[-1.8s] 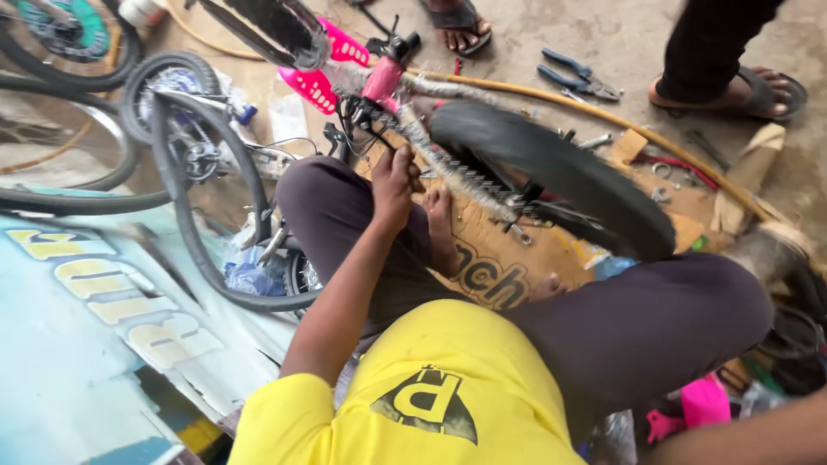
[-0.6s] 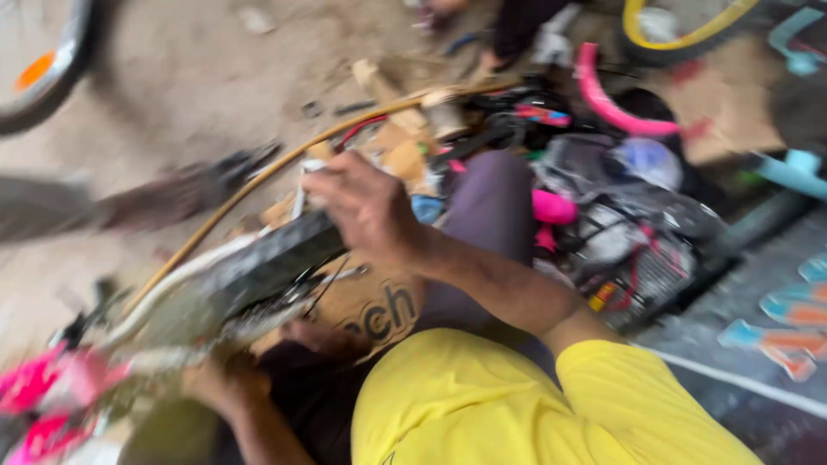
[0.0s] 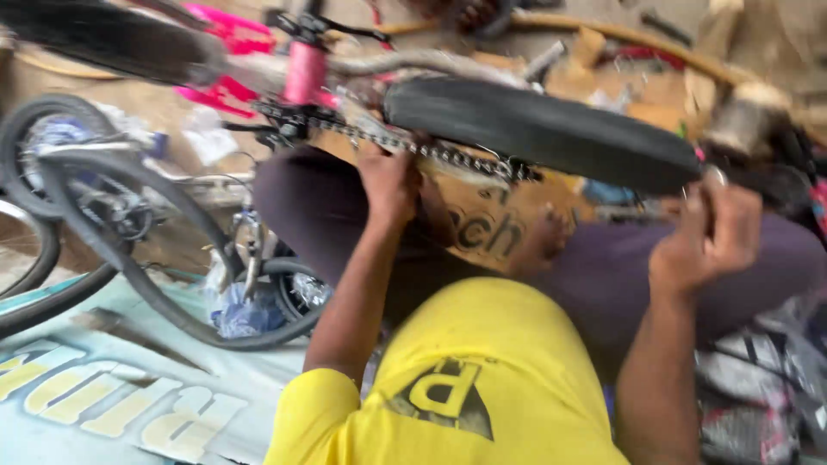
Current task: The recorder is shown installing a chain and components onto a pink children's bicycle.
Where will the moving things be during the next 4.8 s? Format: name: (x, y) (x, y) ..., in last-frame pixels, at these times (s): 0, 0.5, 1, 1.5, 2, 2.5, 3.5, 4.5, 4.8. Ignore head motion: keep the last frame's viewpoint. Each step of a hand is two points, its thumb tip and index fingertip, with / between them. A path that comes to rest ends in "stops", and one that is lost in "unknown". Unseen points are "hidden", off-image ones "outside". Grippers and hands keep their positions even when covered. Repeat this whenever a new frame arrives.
pink children's bicycle: (401, 106) (395, 115) (398, 118) (400, 113) (399, 113) (397, 119) (397, 119) (358, 125) (368, 122)
round silver spoke wrench: (708, 181) (700, 206) (758, 185) (673, 216) (767, 169) (705, 156) hidden hidden hidden
left hand: (409, 150)/(407, 158) (412, 145)/(406, 156) (416, 144)/(407, 163) (417, 145)/(410, 153) (415, 146)/(410, 153) (417, 145)/(410, 155) (420, 148)/(415, 153) (453, 73)/(455, 66) (469, 79)/(465, 80)
right hand: (696, 199)/(699, 189) (705, 210)/(718, 199) (753, 195)/(766, 177) (699, 209)/(703, 197) (769, 183)/(789, 162) (688, 158)/(696, 152) (696, 158)/(692, 143) (518, 107)/(493, 95) (508, 109)/(481, 106)

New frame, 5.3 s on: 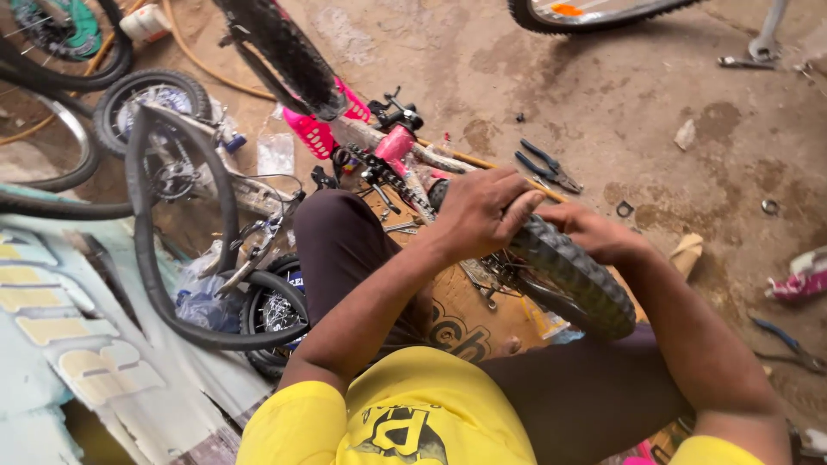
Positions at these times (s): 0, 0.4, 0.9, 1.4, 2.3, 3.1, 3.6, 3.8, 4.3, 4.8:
pink children's bicycle: (439, 191) (432, 186) (429, 188) (433, 194) (438, 195) (445, 198) (491, 175) (508, 170) (459, 187) (441, 192)
left hand: (538, 198)/(529, 198) (525, 182)/(526, 174) (525, 178)/(518, 182) (526, 169)/(521, 168) (541, 185)/(536, 183) (560, 223)/(549, 202) (579, 205)/(572, 197) (591, 198)/(582, 192) (570, 192)/(569, 187) (544, 184)/(545, 182)
right hand: (538, 247)/(520, 229) (560, 238)/(537, 223) (552, 254)/(545, 243) (548, 240)/(534, 214) (550, 233)/(540, 221) (539, 226)/(523, 216) (542, 234)/(527, 214) (543, 239)/(530, 226) (533, 228)/(519, 221) (529, 230)/(518, 221)

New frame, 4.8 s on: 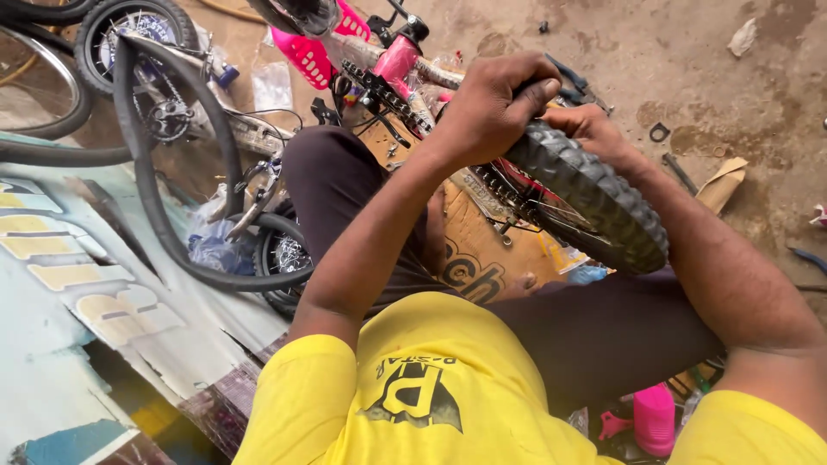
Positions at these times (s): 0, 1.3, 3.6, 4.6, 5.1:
pink children's bicycle: (437, 110) (459, 101) hidden (454, 129) (448, 131)
round silver spoke wrench: hidden hidden (637, 126) (579, 319) (598, 373)
left hand: (552, 86)/(554, 84) (579, 111)/(581, 108) unknown
right hand: (540, 148)/(529, 139) (508, 158)/(504, 147) (628, 138)/(634, 139) (579, 330)/(569, 320) (596, 387)/(590, 368)

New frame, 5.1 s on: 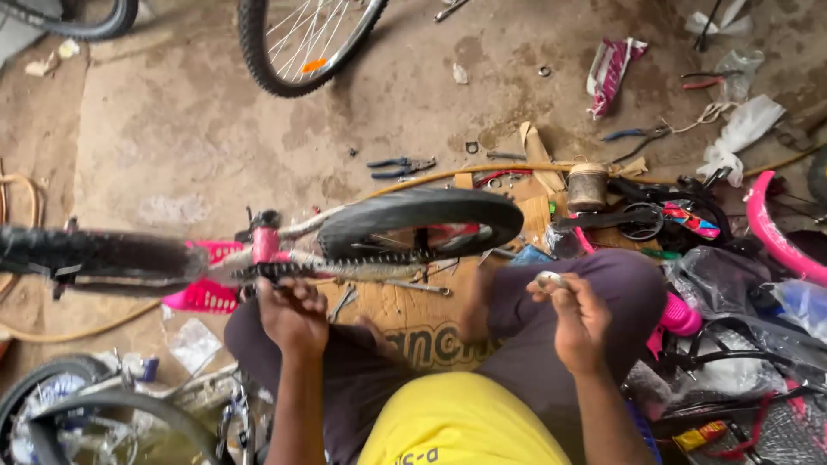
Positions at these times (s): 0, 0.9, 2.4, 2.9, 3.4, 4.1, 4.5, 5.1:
pink children's bicycle: (331, 239) (325, 238) (344, 247) (351, 250) (338, 246) (325, 239) (340, 233) (344, 235)
round silver spoke wrench: (549, 282) (541, 240) (525, 217) (395, 224) (582, 232) (598, 199) (630, 153) (624, 95)
left hand: (254, 283)/(284, 288) (303, 293)/(311, 292) (298, 225)/(295, 226) (367, 222)/(362, 229) (356, 220)/(360, 221) (348, 210)/(353, 217) (357, 214)/(358, 220) (360, 211)/(361, 219)
right hand: (556, 290)/(543, 284) (546, 258)/(543, 260) (516, 230)/(525, 220) (423, 225)/(424, 215) (591, 237)/(578, 244) (620, 206)/(599, 206) (649, 162)/(627, 160) (647, 100)/(621, 103)

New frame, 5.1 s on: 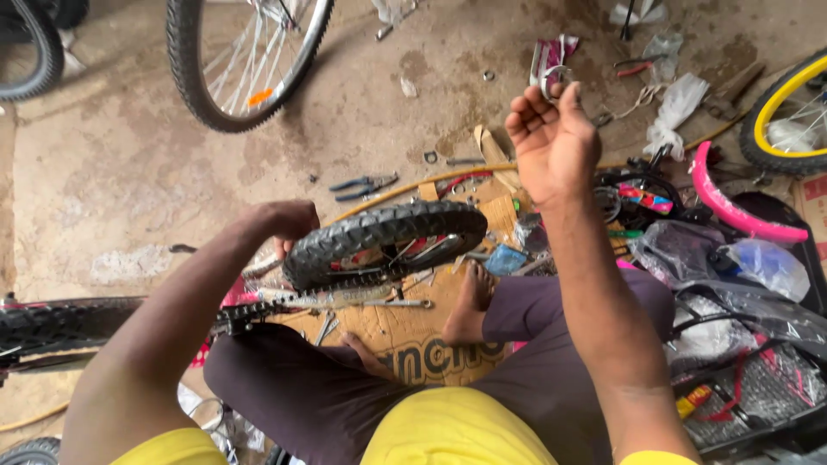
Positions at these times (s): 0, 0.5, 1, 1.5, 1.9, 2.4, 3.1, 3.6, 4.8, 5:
round silver spoke wrench: (557, 84) (393, 354) (387, 346) (302, 238) (309, 240) (503, 251) (538, 240) (359, 254) (430, 229) (446, 222)
left hand: (310, 237)/(313, 244) (308, 245)/(294, 247) (310, 230)/(297, 237) (304, 222)/(293, 231) (313, 217)/(302, 227) (307, 235)/(305, 240) (307, 251)/(310, 249) (306, 245)/(315, 240) (313, 251)/(318, 242) (316, 251)/(317, 245)
right hand: (581, 86)/(555, 92) (405, 367)/(403, 355) (394, 357)/(396, 348) (308, 252)/(313, 239) (317, 252)/(316, 236) (509, 239)/(506, 239) (550, 236)/(542, 243) (375, 260)/(381, 257) (430, 240)/(436, 229) (441, 231)/(447, 222)

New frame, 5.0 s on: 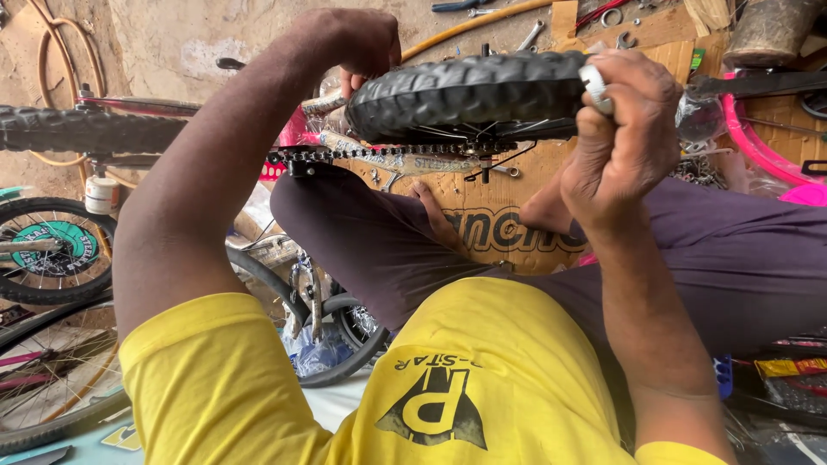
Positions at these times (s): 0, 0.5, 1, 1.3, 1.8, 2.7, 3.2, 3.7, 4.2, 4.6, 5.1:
pink children's bicycle: (359, 114) (387, 119) (324, 164) (312, 170) (322, 166) (328, 171) (316, 171) (323, 155) (320, 167) (314, 184) (312, 188)
round silver spoke wrench: (596, 89) (493, 135) (479, 118) (483, 125) (486, 123) (498, 131) (431, 143) (458, 120) (451, 129) (427, 163) hidden
left hand: (388, 88)/(391, 79) (365, 75)/(407, 78) (383, 74)/(401, 94) (372, 81)/(386, 96) (383, 66)/(400, 94) (405, 80)/(403, 100) (406, 88)/(406, 96) (417, 89)/(406, 111) (392, 98)/(394, 112) (390, 94)/(400, 101) (397, 108)/(394, 118)
right hand: (582, 106)/(595, 89) (486, 150)/(499, 133) (491, 109)/(478, 105) (465, 123)/(484, 109) (485, 125)/(502, 120) (484, 147)/(496, 141) (432, 153)/(432, 138) (459, 134)/(452, 122) (449, 138)/(450, 124) (427, 166)/(421, 153) (420, 151)/(441, 146)

